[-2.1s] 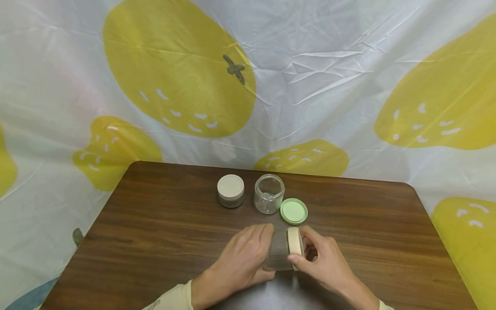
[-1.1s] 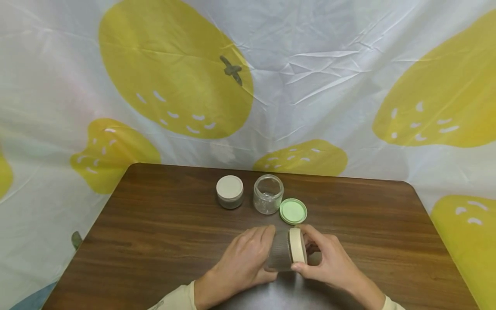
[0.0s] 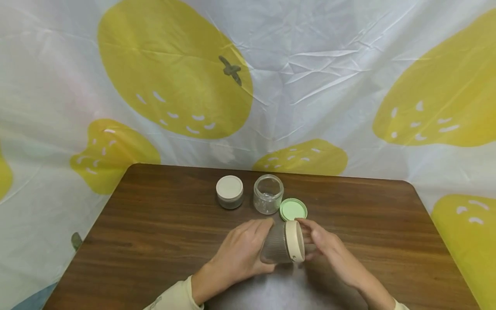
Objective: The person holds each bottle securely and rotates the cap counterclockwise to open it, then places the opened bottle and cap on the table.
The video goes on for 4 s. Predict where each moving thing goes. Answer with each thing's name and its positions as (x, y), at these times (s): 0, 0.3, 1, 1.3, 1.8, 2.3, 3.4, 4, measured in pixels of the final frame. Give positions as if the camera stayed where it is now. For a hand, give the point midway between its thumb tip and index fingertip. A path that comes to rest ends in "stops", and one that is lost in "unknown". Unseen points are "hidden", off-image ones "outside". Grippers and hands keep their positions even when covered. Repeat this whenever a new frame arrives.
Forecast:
right hand: (302, 222) (303, 229) (294, 233) (291, 232) (291, 235) (290, 233) (296, 222) (304, 235)

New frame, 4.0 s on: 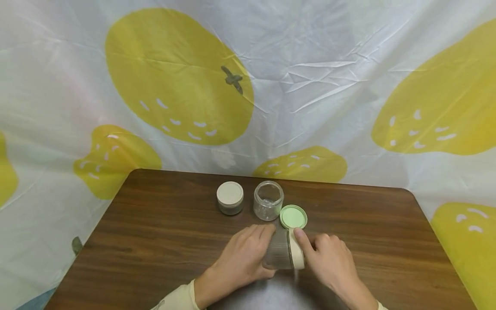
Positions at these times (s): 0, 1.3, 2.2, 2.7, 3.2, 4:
right hand: (303, 241) (293, 237) (296, 232) (304, 236) (309, 244) (298, 242)

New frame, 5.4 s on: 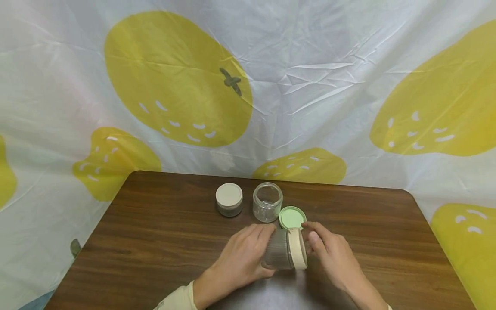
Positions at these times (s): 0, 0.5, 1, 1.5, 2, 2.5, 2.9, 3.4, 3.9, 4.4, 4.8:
ribbed clear glass jar: (277, 249) (280, 251) (277, 248) (276, 248) (277, 244) (280, 240) (283, 229) (298, 227) (315, 219) (328, 213) (332, 209)
cream screw lid: (298, 248) (299, 251) (298, 247) (297, 245) (301, 243) (308, 240) (317, 236) (328, 233) (337, 228) (347, 226) (354, 227)
left hand: (275, 243) (278, 242) (276, 242) (275, 242) (274, 239) (276, 235) (281, 226) (296, 226) (312, 219) (325, 215) (329, 210)
right hand: (302, 228) (298, 239) (293, 235) (294, 235) (298, 235) (304, 233) (314, 229) (323, 227) (333, 223) (343, 222) (350, 221)

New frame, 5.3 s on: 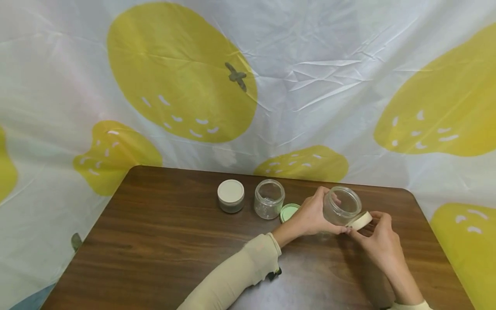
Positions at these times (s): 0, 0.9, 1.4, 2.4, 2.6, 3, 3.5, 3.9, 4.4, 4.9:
cream screw lid: (360, 222) (361, 222) (360, 222) (358, 225) (358, 224) (356, 225) (356, 227) (357, 229) stops
right hand: (356, 217) (356, 218) (355, 218) (356, 219) (356, 219) (355, 218) (355, 222) (357, 225) (356, 230) (356, 232)

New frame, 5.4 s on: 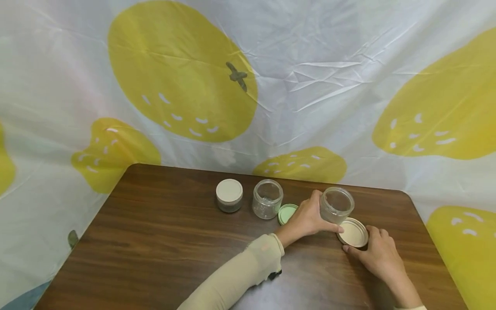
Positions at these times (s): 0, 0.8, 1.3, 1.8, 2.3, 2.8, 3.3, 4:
left hand: (332, 210) (339, 192) (323, 179) (292, 171) (249, 169) (221, 179) (230, 188) (229, 190)
right hand: (353, 232) (359, 214) (363, 201) (315, 208) (264, 204) (241, 198) (235, 193) (230, 185)

